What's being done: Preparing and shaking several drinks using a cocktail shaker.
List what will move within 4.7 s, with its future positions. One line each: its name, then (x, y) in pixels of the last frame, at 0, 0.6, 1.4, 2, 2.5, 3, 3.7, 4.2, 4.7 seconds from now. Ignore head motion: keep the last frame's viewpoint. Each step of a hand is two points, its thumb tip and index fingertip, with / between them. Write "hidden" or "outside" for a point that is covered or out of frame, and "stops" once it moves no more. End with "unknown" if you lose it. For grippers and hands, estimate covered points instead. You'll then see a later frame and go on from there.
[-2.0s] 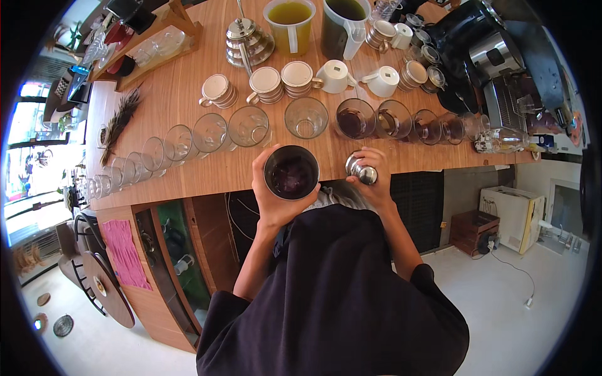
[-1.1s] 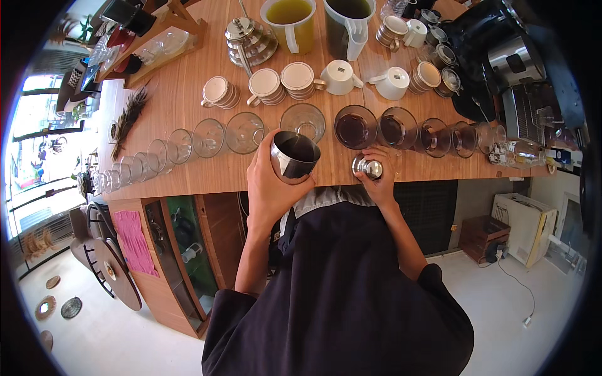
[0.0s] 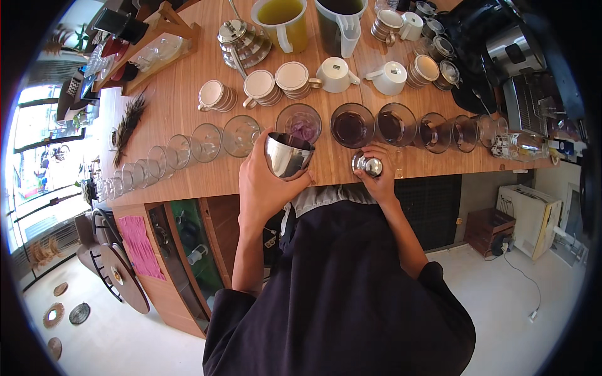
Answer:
steel cocktail shaker cup: (289, 156) (288, 155) (287, 154) (285, 152) (285, 150) (285, 149) (284, 147) stops

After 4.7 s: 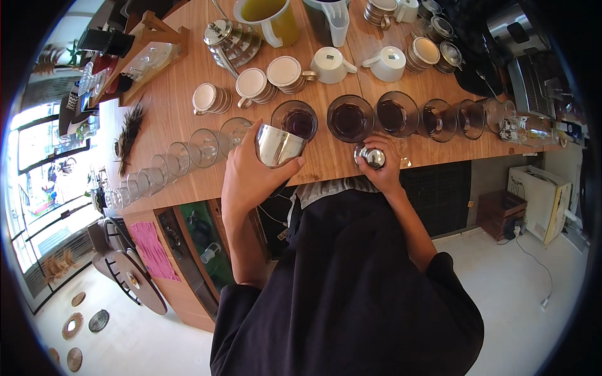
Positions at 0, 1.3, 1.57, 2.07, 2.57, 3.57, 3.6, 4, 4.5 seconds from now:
steel cocktail shaker cup: (279, 146) (313, 176) (312, 170) (312, 164) stops
clear glass bottle with printed pattern: (527, 130) (527, 130) (527, 130) (527, 130) (532, 187) (361, 218) (362, 218) (364, 224) (355, 238)
left hand: (301, 162)/(262, 125) (335, 187)/(313, 152) (332, 176)/(303, 146) (321, 177)/(264, 182) (402, 224)/(373, 196) (349, 168)/(363, 162) (349, 168)/(363, 163) (347, 167)/(366, 164) (343, 166)/(365, 165)

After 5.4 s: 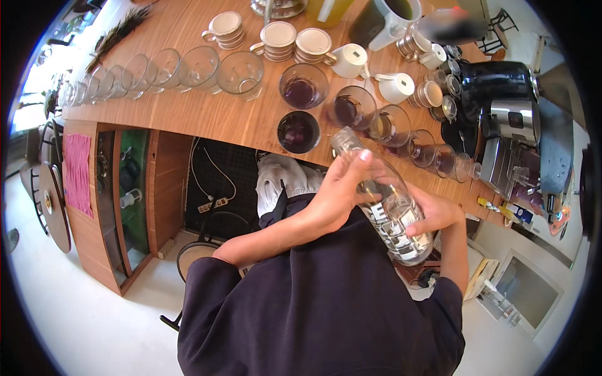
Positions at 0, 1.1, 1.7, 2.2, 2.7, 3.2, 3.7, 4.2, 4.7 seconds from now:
steel cocktail shaker cup: (298, 133) (298, 133) (298, 133) (298, 133) (299, 136) (300, 139) (297, 151) (302, 156) (302, 155)
steel cocktail shaker lid: hidden (338, 143) (334, 151) (336, 185) (302, 146) (304, 137) (296, 142) stops
clear glass bottle with printed pattern: (388, 203) (493, 194) (490, 183) stops
left hand: (365, 154)/(372, 155) (348, 158)/(346, 143) (337, 161)/(337, 136) (344, 190)/(345, 177) (317, 147)/(306, 129) (316, 148)/(295, 120) (308, 162)/(301, 128) (312, 168)/(313, 132) (315, 169)/(313, 131)
right hand: (406, 237)/(380, 177) (468, 177)/(485, 186) (464, 196)/(474, 214) (368, 200)/(404, 188) (296, 163)/(303, 152) (295, 154)/(301, 132) (295, 158)/(294, 137) (293, 152)/(293, 146) (296, 155)/(300, 146)

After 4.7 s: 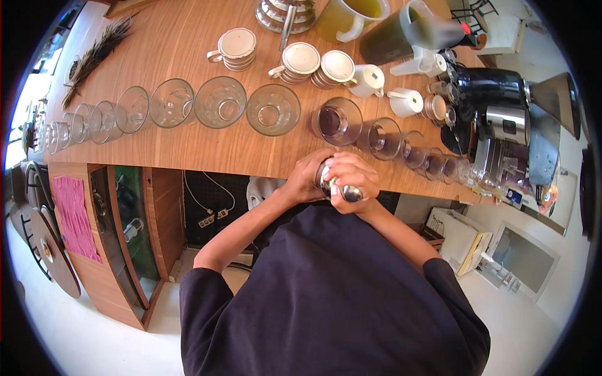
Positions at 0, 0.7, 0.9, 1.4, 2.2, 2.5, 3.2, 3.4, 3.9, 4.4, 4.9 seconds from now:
steel cocktail shaker cup: (327, 179) hidden hidden hidden (322, 181) (324, 181) (334, 182) (350, 193) (405, 217) (427, 227) (437, 223)
steel cocktail shaker lid: (340, 184) (329, 192) (328, 193) (331, 191) (337, 188) (339, 189) (336, 165) (314, 169) (340, 220) (383, 232) (400, 213)
left hand: (338, 189)/(336, 154) (331, 186)/(335, 159) (330, 186)/(335, 164) (329, 186)/(331, 169) (335, 185)/(334, 154) (337, 186)/(335, 158) (346, 202)/(341, 152) (357, 218)/(335, 139) (390, 248)/(390, 185) (408, 254)/(418, 215) (424, 251)/(449, 184)
right hand: (332, 187)/(339, 181) (313, 197)/(322, 189) (311, 196)/(318, 189) (313, 198)/(313, 186) (322, 191)/(332, 190) (321, 190)/(331, 188) (396, 204)/(368, 158) (361, 226)/(364, 151) (365, 246)/(401, 165) (394, 265)/(414, 174) (424, 243)/(404, 158)

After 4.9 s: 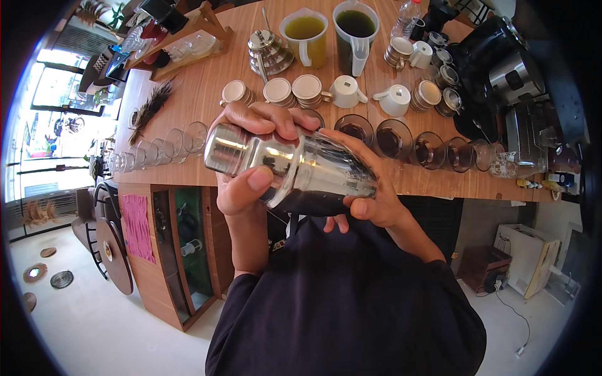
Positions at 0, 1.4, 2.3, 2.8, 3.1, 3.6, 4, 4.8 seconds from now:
steel cocktail shaker cup: (331, 175) (350, 132) (321, 164) (278, 206) (258, 211) (349, 185) (301, 208) (321, 205)
steel cocktail shaker lid: (249, 158) (398, 108) (383, 163) (333, 221) (299, 233) (389, 235) (380, 253) (404, 235)
left hand: (255, 180)/(259, 121) (231, 120)/(274, 99) (285, 142)/(335, 123) (269, 212)/(290, 159) (253, 229)/(267, 166) (364, 206)/(350, 150) (272, 208)/(299, 145) (345, 216)/(296, 159)
right hand: (344, 208)/(321, 133) (397, 132)/(359, 96) (361, 181)/(366, 115) (355, 229)/(372, 199) (344, 261)/(356, 226) (432, 233)/(432, 200) (381, 268)/(414, 235) (454, 206)/(429, 203)

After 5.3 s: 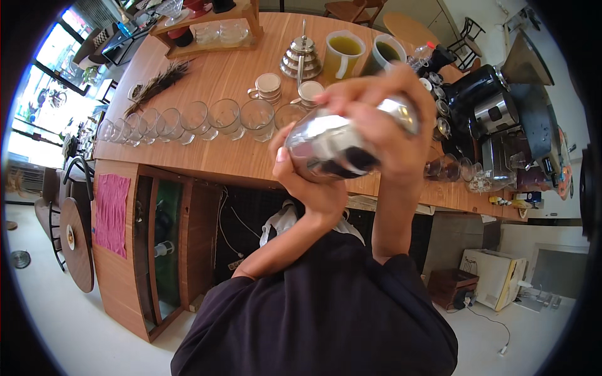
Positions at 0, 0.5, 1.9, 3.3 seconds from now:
steel cocktail shaker cup: (310, 150) (300, 165) (251, 161) (293, 169)
steel cocktail shaker lid: (372, 132) (293, 141) (292, 134) (333, 160)
left hand: (273, 150)/(293, 122) (284, 164)/(300, 142) (200, 167)/(244, 139) (256, 165)/(289, 156)
right hand: (362, 111)/(362, 104) (278, 139)/(288, 137) (321, 114)/(310, 118) (274, 190)/(299, 142)

